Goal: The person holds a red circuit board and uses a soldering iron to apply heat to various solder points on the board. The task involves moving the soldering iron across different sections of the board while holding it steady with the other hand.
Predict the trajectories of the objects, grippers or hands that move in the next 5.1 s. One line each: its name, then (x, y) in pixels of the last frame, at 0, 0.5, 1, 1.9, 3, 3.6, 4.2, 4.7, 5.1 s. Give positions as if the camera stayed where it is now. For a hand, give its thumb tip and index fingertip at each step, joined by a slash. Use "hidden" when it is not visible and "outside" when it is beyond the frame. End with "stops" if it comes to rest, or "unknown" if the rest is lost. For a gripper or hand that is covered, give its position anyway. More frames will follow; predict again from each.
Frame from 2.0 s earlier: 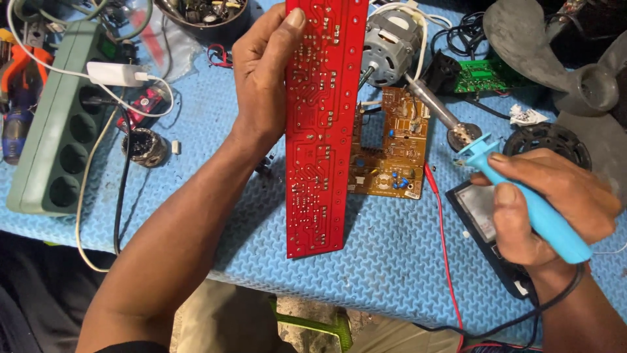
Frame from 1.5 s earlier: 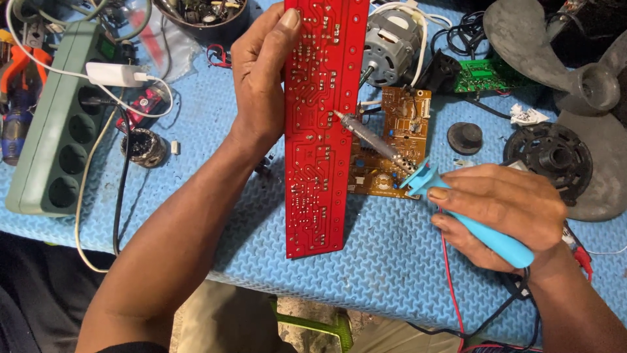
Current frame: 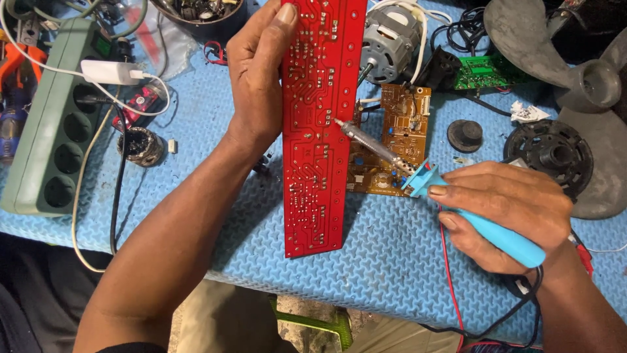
blue-handled soldering iron: (433, 186) (475, 175) (465, 165) (461, 163) (426, 204) (422, 207) (425, 206) (433, 201) (470, 178)
left hand: (286, 13)/(318, 23) (289, 15)/(308, 35) (288, 16)/(301, 45) (285, 18)/(307, 40) (283, 26)/(303, 39) (284, 23)/(289, 50) (284, 25)/(281, 55) (284, 23)/(284, 55) (283, 25)/(264, 58)
right hand: (444, 215)/(438, 197) (478, 184)/(470, 172) (472, 173)/(462, 162) (471, 174)/(462, 159) (433, 235)/(428, 216) (429, 237)/(424, 219) (435, 233)/(427, 217) (451, 227)/(441, 208) (480, 192)/(474, 179)

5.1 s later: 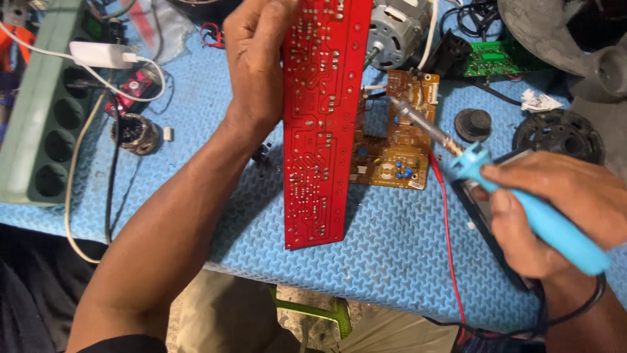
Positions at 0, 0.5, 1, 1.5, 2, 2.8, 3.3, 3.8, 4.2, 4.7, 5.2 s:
blue-handled soldering iron: (480, 171) (470, 157) (476, 153) (475, 153) (467, 188) (431, 203) (432, 203) (442, 204) (487, 171) (491, 154) (483, 154)
right hand: (491, 185)/(484, 171) (475, 168)/(472, 151) (487, 167)/(479, 149) (488, 167)/(482, 148) (485, 214)/(474, 197) (440, 232)/(432, 214) (441, 229)/(432, 214) (458, 229)/(446, 217) (504, 191)/(495, 172) (499, 161)/(492, 149) (496, 160)/(487, 149)

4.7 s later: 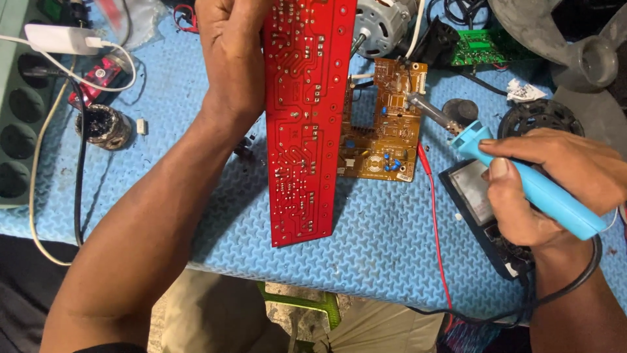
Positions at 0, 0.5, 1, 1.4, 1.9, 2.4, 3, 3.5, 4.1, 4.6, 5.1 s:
blue-handled soldering iron: (482, 146) (474, 145) (472, 146) (474, 143) (479, 149) (421, 190) (421, 194) (423, 195) (419, 199) (409, 206) (414, 206)
right hand: (490, 153)/(483, 140) (487, 152)/(478, 141) (486, 153)/(477, 142) (484, 148)/(478, 136) (489, 169)/(488, 146) (431, 223)/(433, 199) (434, 224)/(430, 203) (436, 222)/(433, 202) (423, 223)/(428, 209) (411, 240)/(407, 225) (420, 248)/(411, 225)

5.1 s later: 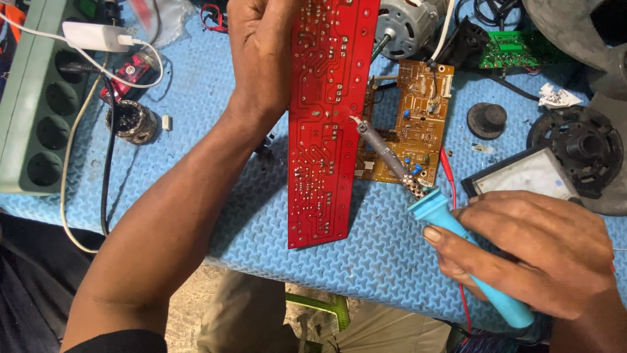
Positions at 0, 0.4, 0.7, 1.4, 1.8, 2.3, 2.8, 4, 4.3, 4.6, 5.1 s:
left hand: outside/(268, 25) outside/(265, 26) outside/(283, 30) outside/(283, 29) outside/(281, 29) outside/(283, 21) outside/(279, 23) outside/(278, 22) outside/(293, 7) outside/(283, 20) outside/(274, 23)
right hand: (441, 257)/(432, 234) (441, 245)/(443, 220) (438, 246)/(438, 223) (438, 248)/(436, 223) (434, 250)/(435, 228) (441, 254)/(440, 232) (435, 259)/(434, 229) (440, 259)/(441, 237) (441, 264)/(440, 237) (437, 263)/(437, 236) (433, 256)/(434, 232)

